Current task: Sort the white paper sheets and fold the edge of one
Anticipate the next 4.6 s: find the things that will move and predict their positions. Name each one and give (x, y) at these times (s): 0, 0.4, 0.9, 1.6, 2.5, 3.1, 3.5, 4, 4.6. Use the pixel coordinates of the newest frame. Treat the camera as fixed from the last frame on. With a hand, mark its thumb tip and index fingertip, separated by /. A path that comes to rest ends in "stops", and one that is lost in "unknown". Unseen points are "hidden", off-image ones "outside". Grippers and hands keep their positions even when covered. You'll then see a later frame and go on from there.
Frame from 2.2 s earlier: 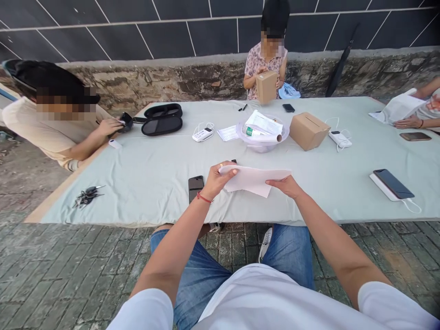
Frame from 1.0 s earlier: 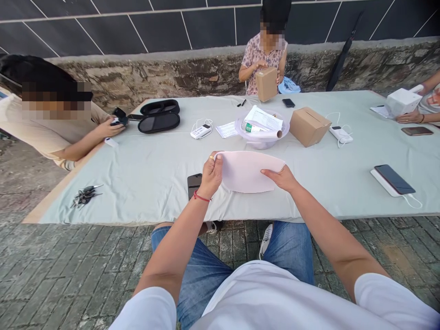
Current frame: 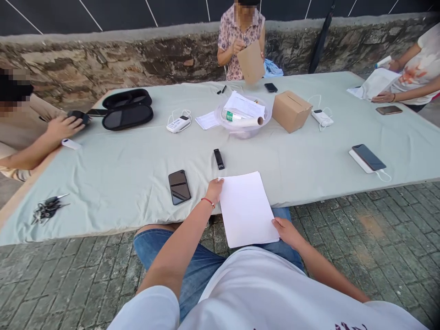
right hand: (271, 220)/(272, 229) (274, 210)/(273, 212) (264, 171)/(260, 170) (261, 180)/(258, 177) (234, 179)/(224, 175) (227, 181)/(218, 180) (230, 183)/(219, 180) (247, 179)/(248, 181) (252, 176)/(252, 177)

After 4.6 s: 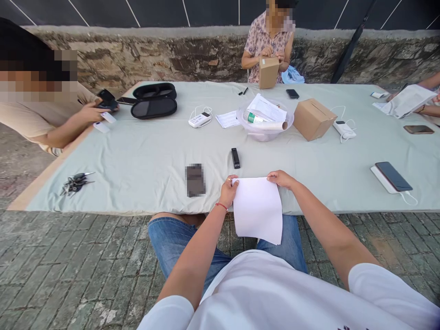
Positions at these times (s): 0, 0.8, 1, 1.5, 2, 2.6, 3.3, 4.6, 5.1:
stack of white paper sheets: (257, 208) (257, 207) (258, 207) (255, 202) (257, 199) (256, 200) (269, 210) (265, 208) (264, 209)
left hand: (239, 181)/(238, 178) (238, 179)/(238, 179) (239, 178)/(238, 178) (235, 173)/(237, 177) (231, 174)/(233, 176) (232, 175)/(233, 176) (239, 175)/(240, 177) stops
right hand: (267, 180)/(267, 181) (268, 179)/(266, 179) (269, 178)/(267, 179) (270, 175)/(268, 174) (271, 178)/(275, 185) (270, 181)/(270, 185) (288, 217)/(284, 217) (274, 174)/(270, 171) (260, 174)/(254, 169)

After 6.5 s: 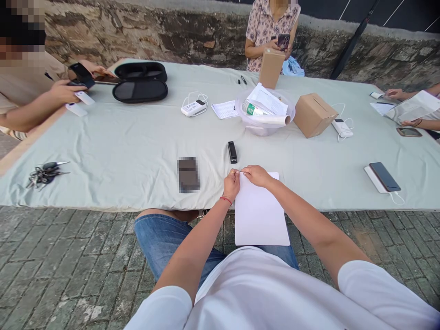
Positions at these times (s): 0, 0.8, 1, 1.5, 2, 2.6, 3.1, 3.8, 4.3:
right hand: (244, 173)/(240, 173) (245, 172)/(243, 176) (244, 173)/(243, 175) (244, 173)/(244, 176) (244, 173)/(244, 176) (279, 170)/(275, 170) (273, 174)/(269, 179) (276, 175)/(271, 177) (274, 169)/(273, 160)

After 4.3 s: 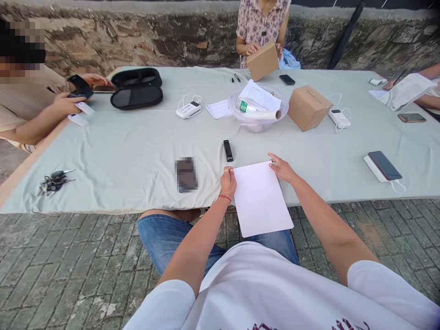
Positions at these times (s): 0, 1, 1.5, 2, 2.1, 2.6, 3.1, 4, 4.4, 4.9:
right hand: (270, 165)/(268, 156) (270, 163)/(266, 161) (273, 158)/(269, 160) (268, 163)/(265, 164) (267, 166)/(264, 165) (266, 168)/(264, 168) (267, 168)/(264, 168) (269, 163)/(265, 159) (245, 171)/(231, 168) (242, 173)/(229, 170)

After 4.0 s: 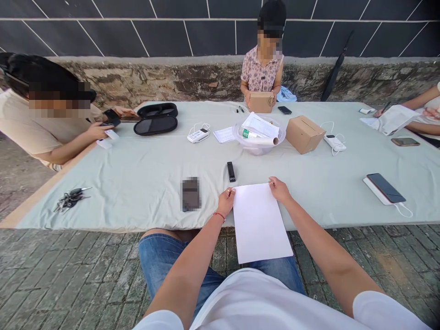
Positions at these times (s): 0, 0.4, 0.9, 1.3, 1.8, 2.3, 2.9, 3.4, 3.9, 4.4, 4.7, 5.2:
stack of white paper sheets: (260, 221) (261, 222) (261, 223) (261, 222) (258, 215) (254, 181) (257, 177) (256, 177) (265, 216) (266, 226) (268, 228) (267, 231)
left hand: (235, 190)/(234, 196) (236, 190)/(236, 195) (236, 190)/(236, 196) (235, 190)/(236, 195) (232, 188)/(234, 193) (224, 161)/(226, 164) (227, 164)/(229, 165) (229, 163)/(231, 168) (239, 179)/(237, 183) unknown
right hand: (269, 184)/(266, 180) (247, 191)/(234, 188) (243, 193)/(231, 190) (239, 189)/(236, 191) (267, 179)/(267, 177) (268, 186)/(265, 181) (268, 183)/(265, 177) (268, 183)/(264, 176) (278, 208)/(274, 205) (283, 216)/(281, 212) (272, 194)/(261, 185) (257, 195)/(246, 193)

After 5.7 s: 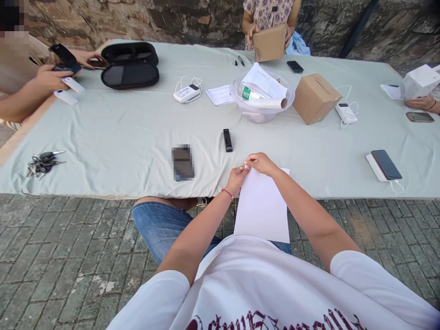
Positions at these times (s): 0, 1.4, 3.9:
stack of white paper sheets: (263, 204) (260, 204) (256, 193)
right hand: (245, 163)/(247, 166) (243, 164)/(245, 167) (277, 164)/(274, 163)

